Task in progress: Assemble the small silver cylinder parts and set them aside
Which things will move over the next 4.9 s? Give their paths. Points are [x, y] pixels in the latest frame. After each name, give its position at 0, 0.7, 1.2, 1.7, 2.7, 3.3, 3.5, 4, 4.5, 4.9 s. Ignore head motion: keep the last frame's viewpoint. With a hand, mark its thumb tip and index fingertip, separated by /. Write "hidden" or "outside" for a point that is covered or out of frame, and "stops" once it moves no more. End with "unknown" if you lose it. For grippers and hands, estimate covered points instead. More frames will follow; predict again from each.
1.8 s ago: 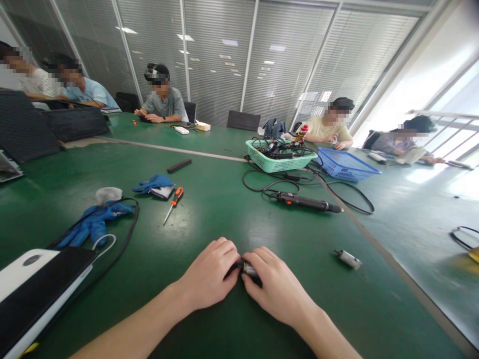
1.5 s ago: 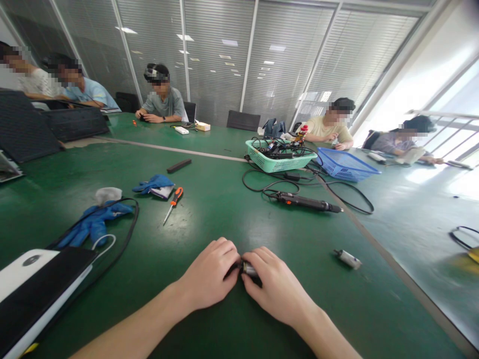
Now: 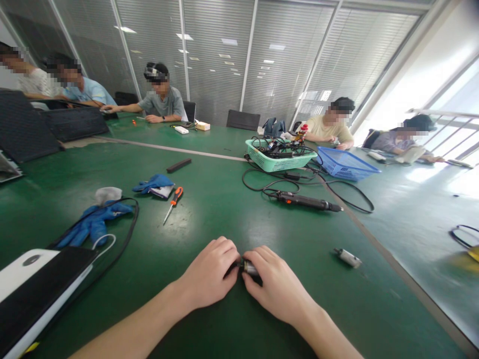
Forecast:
silver cylinder with black end: [249, 267] [236, 264] [234, 265] [233, 266] [235, 260] [233, 250] [236, 244] [244, 249] stops
small silver cylinder with shaft: [350, 258] [350, 258] [350, 258] hidden hidden [256, 254] [253, 267] [243, 282] [248, 281] [254, 277]
small black part: hidden [253, 262] [304, 239] [322, 239] hidden hidden hidden hidden hidden hidden
left hand: [236, 266]/[238, 269] [240, 268]/[239, 268] [241, 269]/[239, 267] [240, 269]/[238, 268] [234, 266]/[236, 258] [227, 257]/[233, 250] [231, 250]/[236, 241] [231, 259]/[243, 242] [226, 272]/[234, 276] [233, 276]/[238, 277]
right hand: [249, 272]/[243, 265] [259, 277]/[241, 272] [315, 247]/[299, 236] [325, 247]/[322, 228] [254, 270]/[238, 251] [267, 262]/[255, 253] [262, 273]/[249, 270] [248, 290]/[236, 283] [256, 286]/[245, 279] [260, 281]/[249, 274]

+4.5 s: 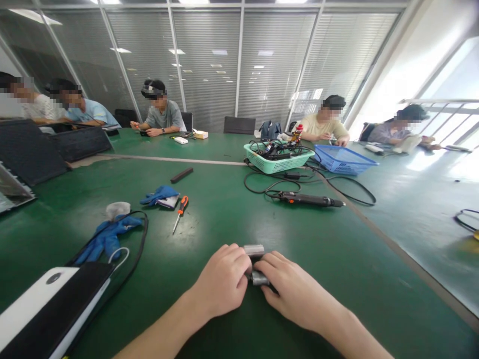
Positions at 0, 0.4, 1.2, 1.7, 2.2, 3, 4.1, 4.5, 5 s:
small silver cylinder with shaft: [260, 278] [266, 274] [271, 271] stops
left hand: [238, 274]/[246, 276] [245, 277]/[250, 277] [246, 272]/[250, 277] stops
right hand: [268, 284]/[257, 279] [271, 279]/[260, 274] [265, 280]/[254, 267] [263, 278]/[254, 268] stops

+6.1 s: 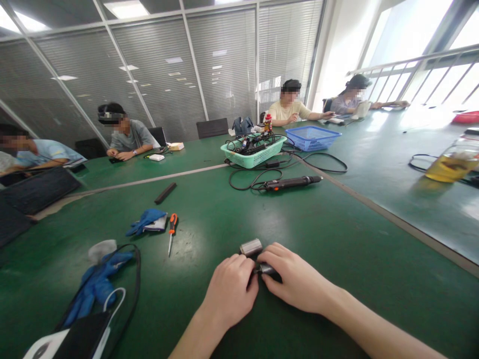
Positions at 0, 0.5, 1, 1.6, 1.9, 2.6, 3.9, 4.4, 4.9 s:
silver cylinder with black end: [251, 247] [251, 247] [251, 247] [251, 247] [251, 247] [251, 247] [251, 249] [256, 264] [258, 262]
small silver cylinder with shaft: [266, 269] [266, 269] [267, 269] [266, 270] [267, 270] [268, 271] [359, 219] stops
left hand: [252, 275]/[255, 277] [252, 275]/[255, 276] [251, 274]/[254, 278] [252, 275]/[256, 278] [253, 276]/[256, 278] [256, 275]/[257, 278] [242, 260]/[246, 247] [249, 273]/[259, 261] [247, 272]/[254, 264]

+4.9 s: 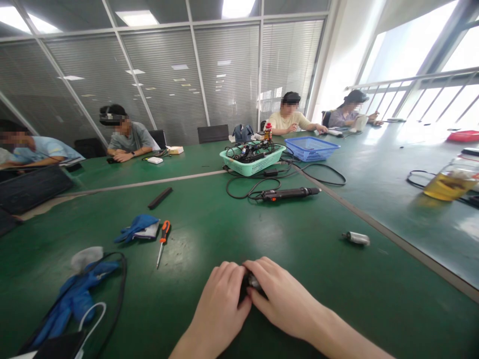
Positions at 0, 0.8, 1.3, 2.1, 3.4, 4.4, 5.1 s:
silver cylinder with black end: [251, 281] [247, 288] [246, 289] [247, 289] [246, 289] [243, 286] [242, 287]
left hand: [239, 291]/[248, 283] [236, 287]/[244, 291] stops
right hand: [255, 288]/[243, 274] [259, 296]/[254, 296] [256, 294]/[253, 296] [257, 293]/[254, 296] [252, 292]/[254, 296] [249, 292]/[252, 297] [255, 290]/[255, 295]

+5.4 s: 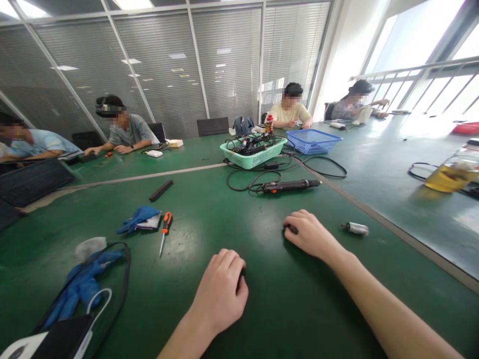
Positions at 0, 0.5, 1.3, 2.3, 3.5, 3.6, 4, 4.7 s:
silver cylinder with black end: [242, 272] [243, 273] [243, 272] [248, 269] [249, 260] stops
small silver cylinder with shaft: [358, 228] [358, 228] hidden [268, 269] [267, 282] stops
small black part: [290, 228] [316, 218] [291, 228] hidden hidden hidden hidden hidden
left hand: [238, 278]/[246, 275] [238, 279]/[247, 277] [238, 277]/[247, 275] [242, 269]/[243, 271] [240, 271]/[246, 258] [240, 272]/[246, 258] [237, 271]/[242, 267] [249, 286]/[250, 290]
right hand: [289, 229]/[286, 232] [314, 220]/[308, 213] [289, 224]/[290, 222] [271, 273]/[262, 273] [267, 290]/[266, 284] [268, 290]/[266, 285] [265, 291]/[265, 286] [263, 291]/[263, 288]

